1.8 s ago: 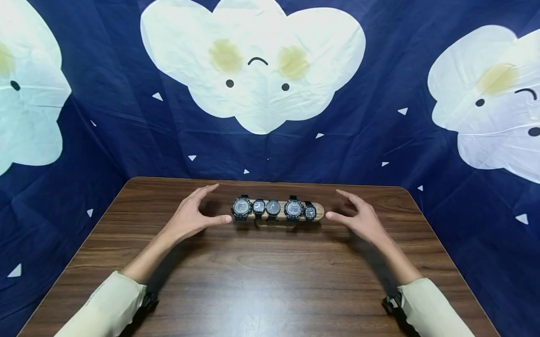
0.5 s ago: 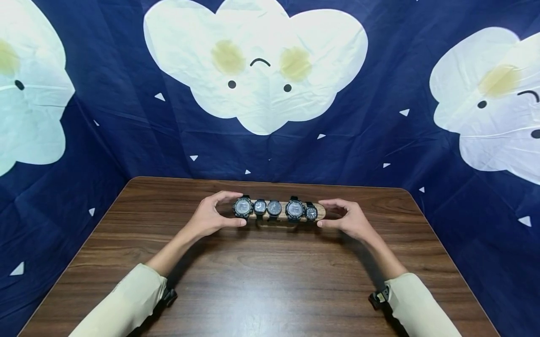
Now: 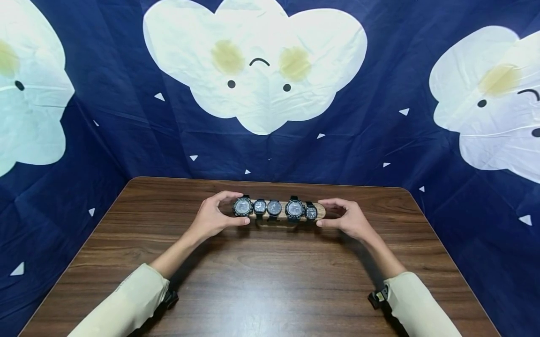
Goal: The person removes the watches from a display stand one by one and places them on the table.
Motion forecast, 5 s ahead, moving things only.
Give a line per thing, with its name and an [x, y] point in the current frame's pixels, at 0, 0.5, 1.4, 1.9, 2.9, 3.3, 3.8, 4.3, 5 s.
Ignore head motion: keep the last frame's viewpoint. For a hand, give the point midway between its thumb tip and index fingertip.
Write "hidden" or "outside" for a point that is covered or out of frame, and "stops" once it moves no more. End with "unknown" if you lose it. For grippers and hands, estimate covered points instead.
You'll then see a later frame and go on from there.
chunky black digital watch: [243, 207] [242, 207] [232, 203] [224, 201] [213, 202] [208, 205] [204, 210] [201, 215] [194, 217]
left hand: [239, 209] [238, 208] [227, 204] [219, 202] [208, 202] [203, 204] [201, 209] [199, 217] [199, 213]

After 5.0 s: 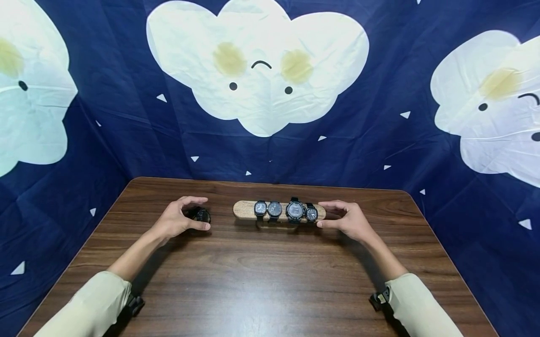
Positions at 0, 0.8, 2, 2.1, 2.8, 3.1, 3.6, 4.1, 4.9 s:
left hand: [199, 214] [198, 205] [217, 202] [220, 203] [231, 205] [237, 207] [248, 209] [253, 209] [255, 210]

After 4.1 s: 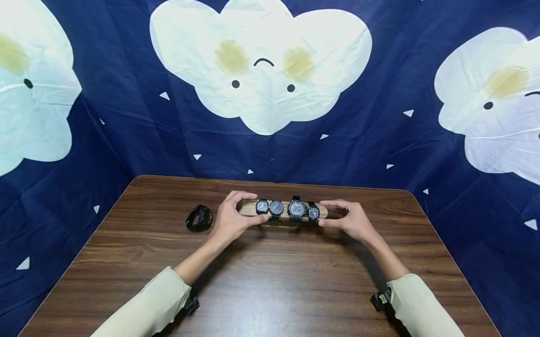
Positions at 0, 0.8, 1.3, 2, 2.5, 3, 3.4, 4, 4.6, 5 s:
black watch with rounded square face: [262, 207] [262, 206] [262, 206] [261, 206] [261, 205] [258, 205] [255, 204] [248, 202] [241, 201] [235, 200]
left hand: [254, 208] [257, 209] [257, 209] [256, 207] [256, 208] [253, 207] [249, 206] [242, 205] [235, 204] [229, 203]

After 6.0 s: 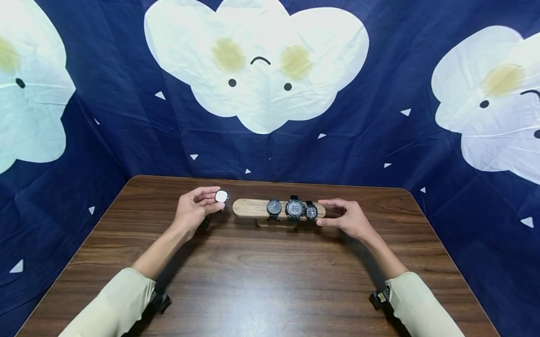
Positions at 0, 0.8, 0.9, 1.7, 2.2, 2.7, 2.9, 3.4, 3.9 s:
black watch with rounded square face: [221, 197] [210, 186] [207, 185] [195, 190] [199, 196] [198, 197] stops
left hand: [213, 197] [199, 185] [197, 184] [185, 189] [187, 191] [186, 188] [187, 188] [187, 188] [194, 187]

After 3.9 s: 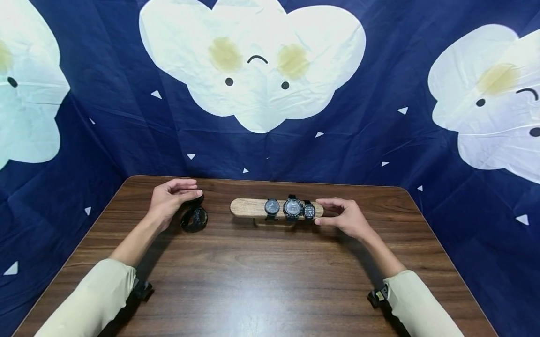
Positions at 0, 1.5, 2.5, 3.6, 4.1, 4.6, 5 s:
left hand: [191, 187] [221, 196] [243, 199] [266, 208] stops

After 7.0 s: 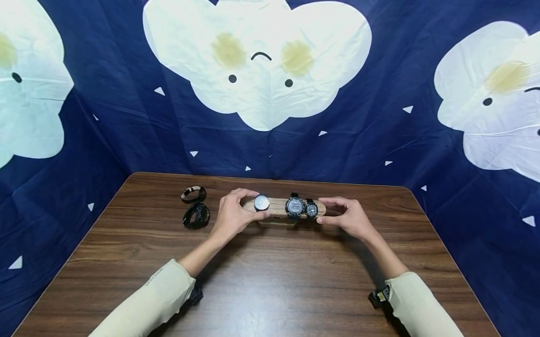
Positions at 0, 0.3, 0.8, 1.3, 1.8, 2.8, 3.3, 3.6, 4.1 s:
black watch with plain round face: [262, 203] [256, 202] [250, 201] [240, 200] [235, 198] [229, 187] [231, 184] stops
left hand: [257, 205] [251, 204] [245, 204] [236, 204] [229, 202] [221, 188] [222, 186] stops

